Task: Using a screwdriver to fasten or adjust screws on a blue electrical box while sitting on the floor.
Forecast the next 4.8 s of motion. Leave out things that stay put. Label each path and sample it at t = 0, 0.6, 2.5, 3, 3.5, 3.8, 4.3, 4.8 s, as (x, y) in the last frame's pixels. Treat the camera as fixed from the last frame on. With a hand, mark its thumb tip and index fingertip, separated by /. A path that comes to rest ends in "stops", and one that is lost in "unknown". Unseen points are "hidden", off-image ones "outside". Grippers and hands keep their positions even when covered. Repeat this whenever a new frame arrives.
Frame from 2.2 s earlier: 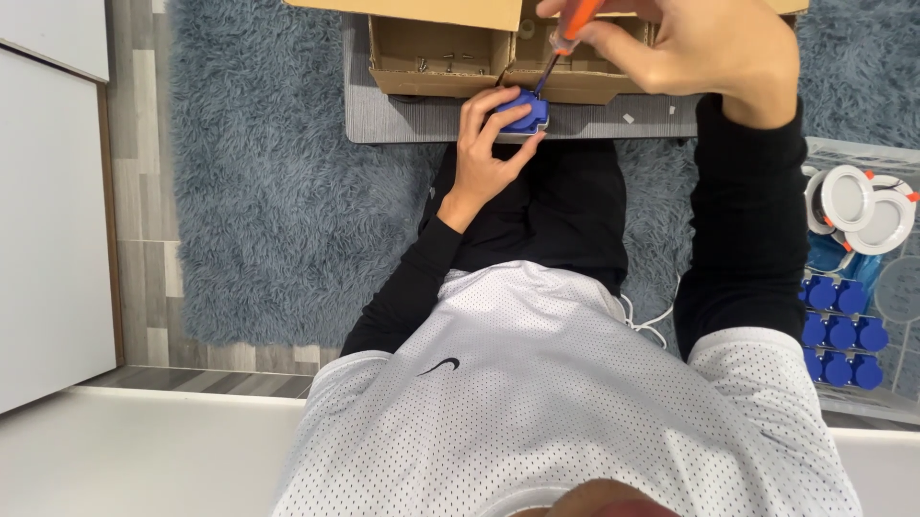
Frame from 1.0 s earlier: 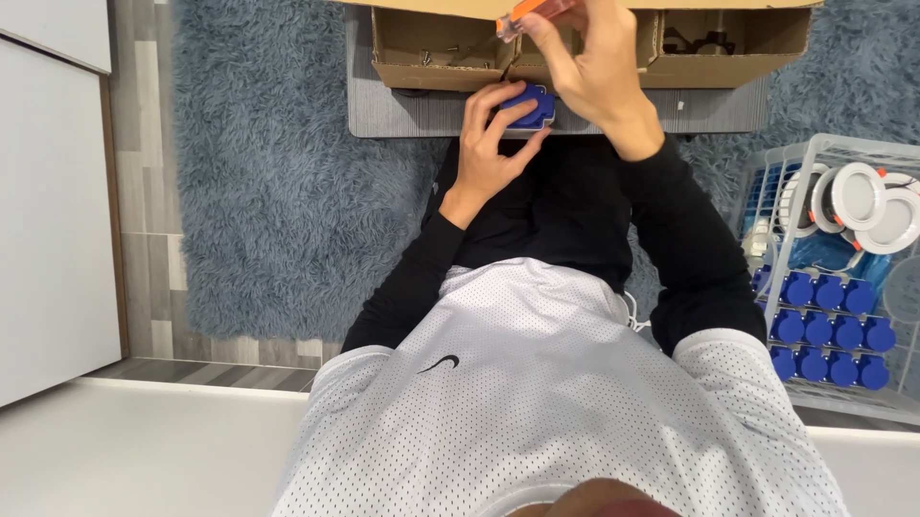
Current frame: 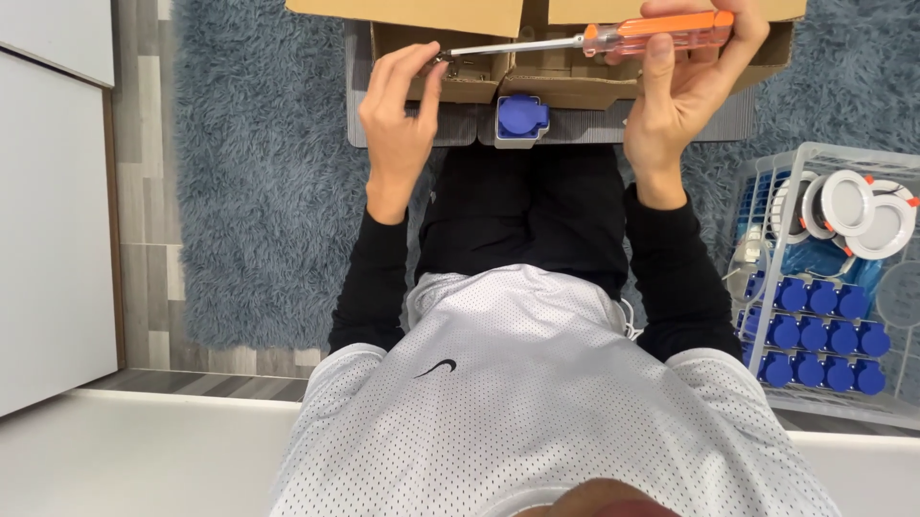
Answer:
orange-handled screwdriver: (604, 39) (617, 50) hidden (599, 72) (599, 65) (595, 64) (602, 58) (590, 53)
small metal screw: (443, 56) (449, 69) hidden (536, 125) stops
left hand: (442, 68)/(436, 46) (448, 80)/(450, 61) (541, 141)/(532, 107) (538, 134)/(530, 105) stops
right hand: (659, 36)/outside (687, 44)/(752, 4) unknown

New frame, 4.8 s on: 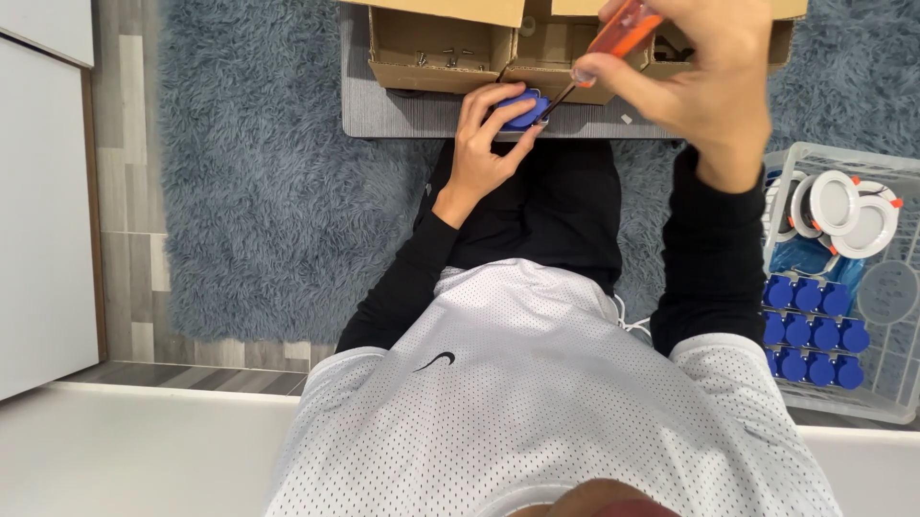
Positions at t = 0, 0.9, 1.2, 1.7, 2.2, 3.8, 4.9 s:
orange-handled screwdriver: (601, 52) (582, 68) (584, 69) (576, 62) (587, 59) (575, 12) (539, 42)
left hand: (539, 127)/(534, 102) (539, 127)/(534, 102) (538, 129)/(533, 103) (538, 129)/(533, 102) (539, 130)/(534, 103) (544, 132)/(534, 105) (527, 116)/(506, 77)
right hand: (575, 53)/(609, 32) (577, 90)/(572, 6) (533, 76)/(573, 9) (574, 75)/(570, 5) (533, 62)/(608, 11) (600, 10)/outside (542, 41)/outside

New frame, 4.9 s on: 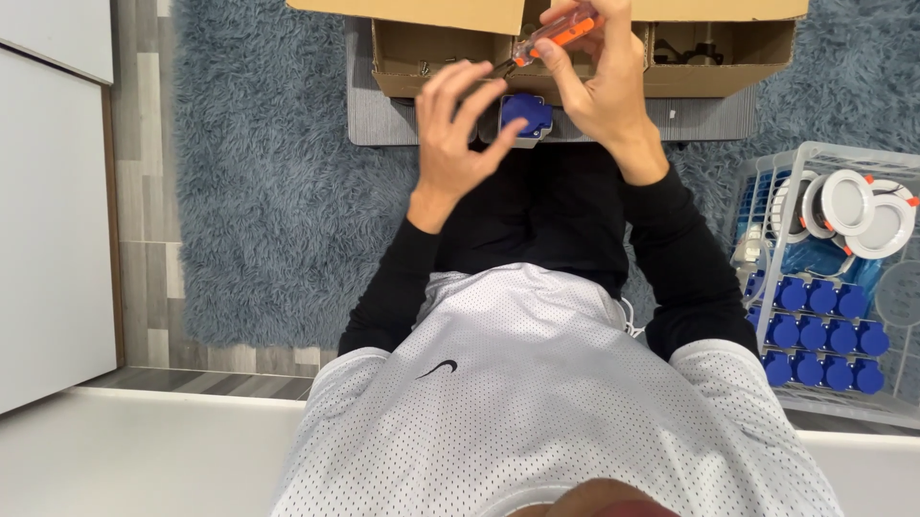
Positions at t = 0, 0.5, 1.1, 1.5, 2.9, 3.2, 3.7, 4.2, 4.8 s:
orange-handled screwdriver: (535, 46) (589, 43) (614, 46) (628, 56) (447, 116) (422, 92) (460, 65) (488, 76) (504, 73)
small metal screw: hidden (465, 61) (465, 64) (472, 74) (472, 169) (485, 143) (504, 129) stops
left hand: (526, 118)/(504, 81) (473, 69)/(450, 31) (468, 67)/(467, 52) (478, 79)/(479, 62) (475, 132)/(429, 73) (448, 100)/(373, 53) (480, 80)/(421, 15) (475, 57)/(493, 13) (519, 86)/(522, 26)
right hand: (538, 45)/outside (618, 35)/outside (673, 38)/outside (683, 47)/(766, 9) (525, 145)/(542, 101) (509, 149)/(535, 109) stops

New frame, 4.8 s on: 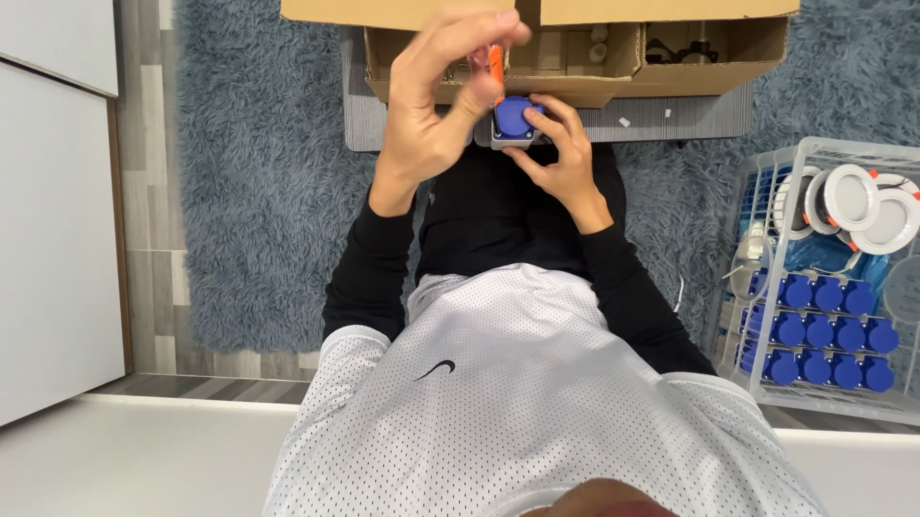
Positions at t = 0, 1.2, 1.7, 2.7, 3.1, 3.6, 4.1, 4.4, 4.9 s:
left hand: (510, 87)/(511, 28) (507, 65)/(521, 22) (514, 74)/(528, 28) (510, 67)/(525, 21) (517, 71)/(524, 23) (516, 70)/(529, 20) (508, 71)/(521, 22) (524, 78)/(515, 17) (511, 71)/(517, 19)

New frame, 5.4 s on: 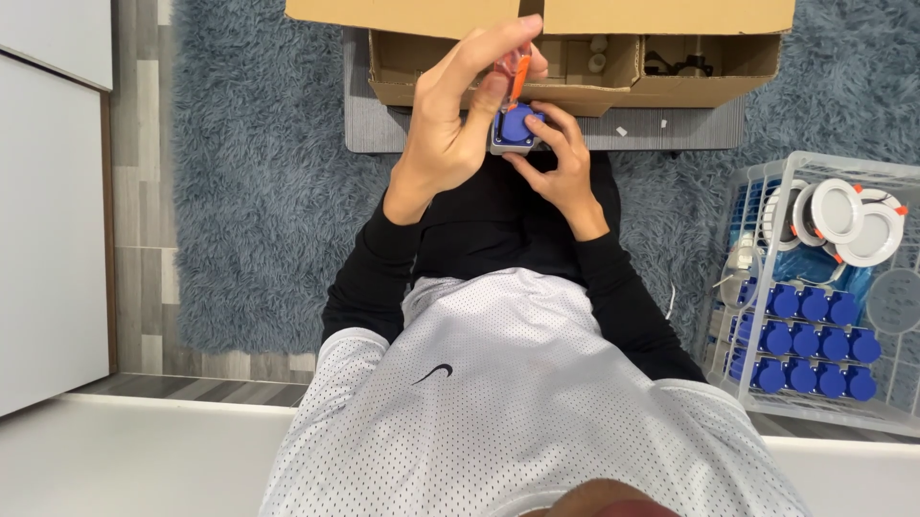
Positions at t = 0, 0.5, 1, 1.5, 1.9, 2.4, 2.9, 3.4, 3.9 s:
left hand: (515, 75)/(534, 30) (528, 86)/(538, 33) (547, 111)/(543, 38) (539, 96)/(541, 39) (533, 87)/(543, 41) (544, 96)/(545, 44) (543, 94)/(541, 36) (530, 92)/(537, 38) (526, 93)/(531, 36)

